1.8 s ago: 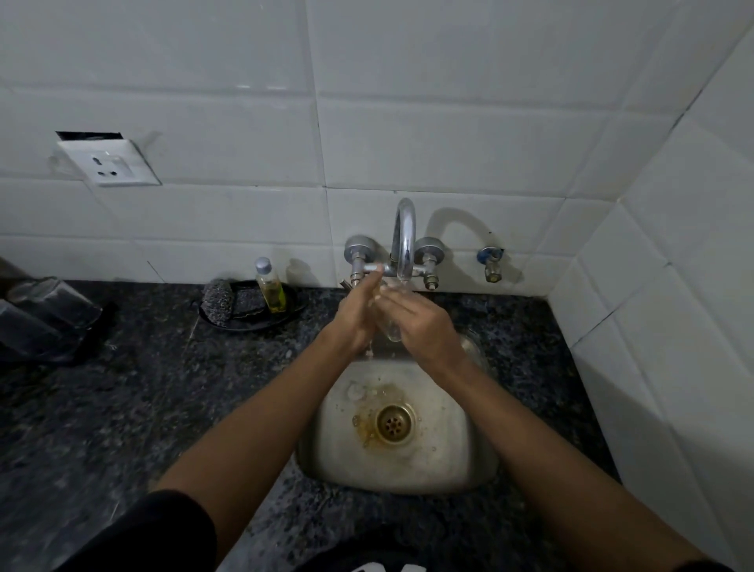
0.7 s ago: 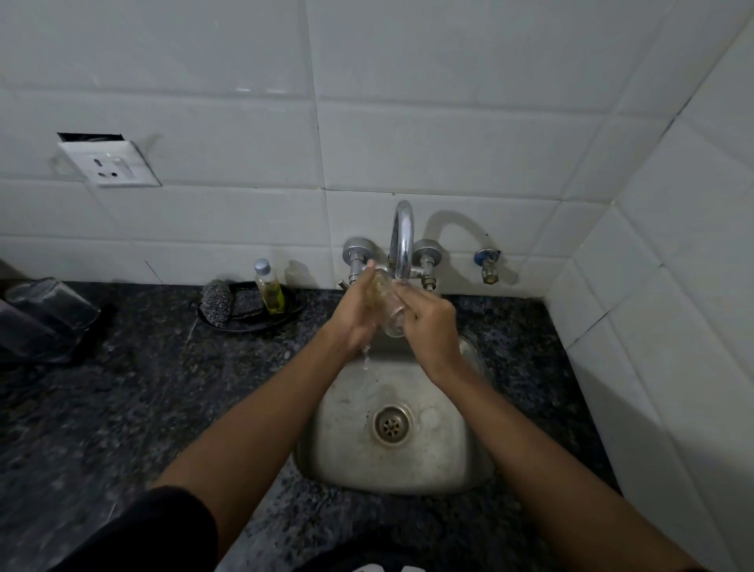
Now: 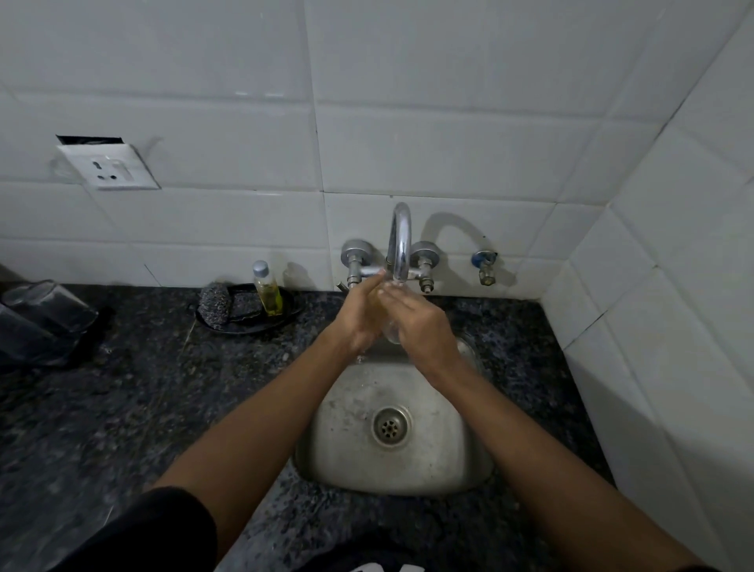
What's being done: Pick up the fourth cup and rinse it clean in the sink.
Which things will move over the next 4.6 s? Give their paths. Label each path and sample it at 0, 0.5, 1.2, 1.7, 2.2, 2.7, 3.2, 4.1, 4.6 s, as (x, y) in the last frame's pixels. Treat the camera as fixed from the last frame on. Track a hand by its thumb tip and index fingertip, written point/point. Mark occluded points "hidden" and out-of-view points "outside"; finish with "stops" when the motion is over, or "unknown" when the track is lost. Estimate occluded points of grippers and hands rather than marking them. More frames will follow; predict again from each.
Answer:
clear drinking glass: (390, 316) (384, 302) (389, 306) (387, 314) (406, 330) (405, 323) (409, 319) (411, 310) (411, 305)
left hand: (388, 273)/(404, 287) (381, 268)/(394, 281) (379, 273)/(392, 286) (381, 278)/(384, 280) (398, 322)/(413, 298) (384, 327)/(395, 291) (394, 329)/(398, 298) (392, 316)/(394, 294) (398, 324)/(396, 298)
right hand: (392, 317)/(383, 289) (400, 299)/(394, 280) (402, 300)/(401, 287) (386, 320)/(388, 317) (391, 339)/(397, 327) (385, 326)/(396, 316) (393, 335)/(404, 312) (394, 317)/(411, 292) (395, 314)/(412, 293)

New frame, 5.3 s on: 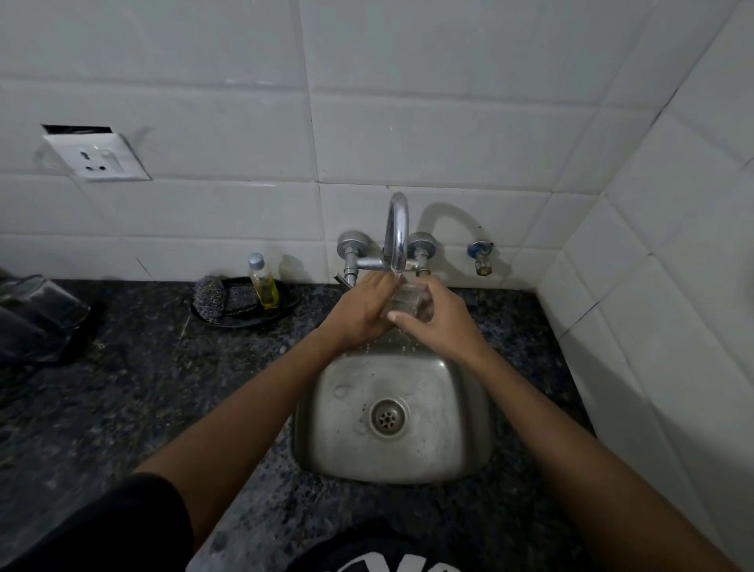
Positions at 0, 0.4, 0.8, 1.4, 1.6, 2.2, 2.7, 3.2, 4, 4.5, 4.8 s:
clear drinking glass: (406, 302) (408, 310) (396, 310) (391, 309) stops
left hand: (401, 312)/(398, 286) (403, 319)/(404, 287) (390, 299)/(402, 294) (381, 296)/(405, 303) (381, 296)/(401, 302) (380, 300)/(398, 304) (392, 295)/(411, 303) (380, 296)/(403, 304) (384, 298)/(403, 308) (373, 306)/(398, 311) (371, 306)/(392, 310)
right hand: (392, 315)/(409, 283) (399, 325)/(405, 288) (409, 330)/(395, 293) (402, 329)/(393, 324) (402, 326)/(397, 326) (397, 328)/(397, 319) (411, 324)/(405, 325) (408, 317)/(402, 319) (405, 325)/(398, 321) (393, 333)/(392, 324) (389, 332)/(388, 318)

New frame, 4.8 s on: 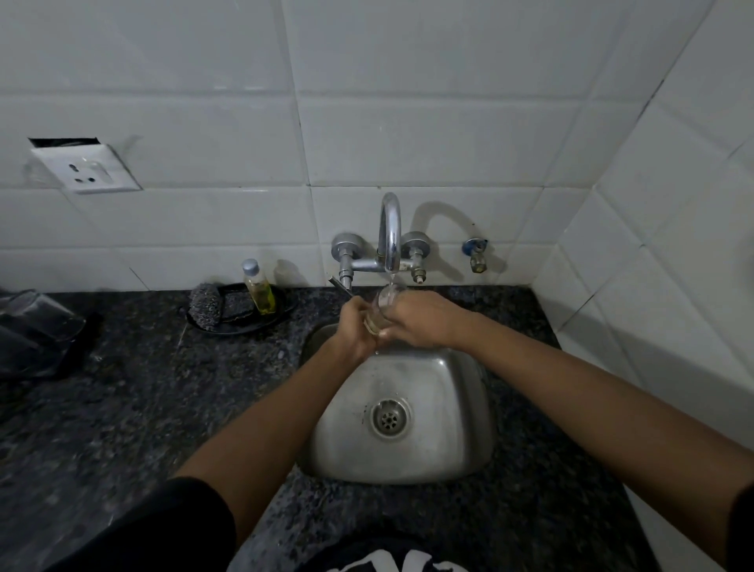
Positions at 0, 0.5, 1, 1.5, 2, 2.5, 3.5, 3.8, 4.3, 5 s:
clear drinking glass: (384, 310) (383, 310) (383, 321) (380, 314) (380, 314) (381, 331) (393, 317) (395, 309) (395, 297) (405, 302)
left hand: (368, 308)/(388, 311) (366, 301)/(395, 309) (369, 301)/(392, 309) (366, 301)/(393, 307) (363, 294)/(385, 303) (362, 290)/(371, 297) (347, 292)/(344, 288) (345, 292)/(341, 287) (351, 311)/(332, 291) (357, 324)/(335, 307)
right hand: (386, 333)/(385, 319) (393, 323)/(383, 319) (393, 335)/(380, 326) (384, 334)/(376, 318) (372, 316)/(392, 300) (372, 341)/(384, 324) (379, 337)/(389, 299) (379, 329)/(392, 287) (374, 313)/(397, 277) (381, 314)/(412, 278)

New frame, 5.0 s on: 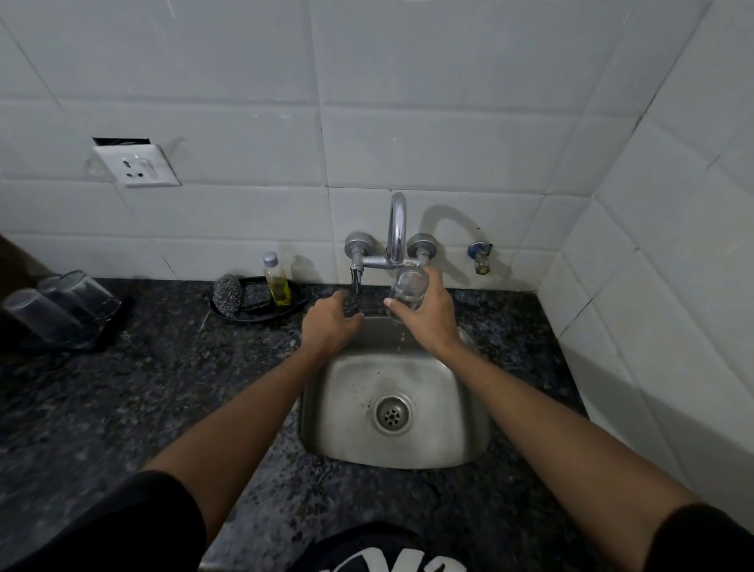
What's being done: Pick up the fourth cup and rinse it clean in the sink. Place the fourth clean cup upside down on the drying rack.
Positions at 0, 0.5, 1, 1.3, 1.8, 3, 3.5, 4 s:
clear drinking glass: (408, 291) (408, 298) (409, 305) (409, 309) (330, 320) (57, 310) stops
left hand: (363, 312)/(344, 297) (362, 313)/(344, 293) (362, 315)/(343, 294) (363, 316)/(344, 297) (288, 330)/(268, 318) (54, 384)/(29, 382) (61, 388)/(30, 382) (60, 388)/(29, 383)
right hand: (385, 301)/(415, 271) (385, 307)/(412, 274) (384, 314)/(413, 282) (386, 316)/(414, 287) (310, 335)/(328, 301) (45, 332)/(58, 296) (48, 334)/(58, 296) (46, 329)/(66, 293)

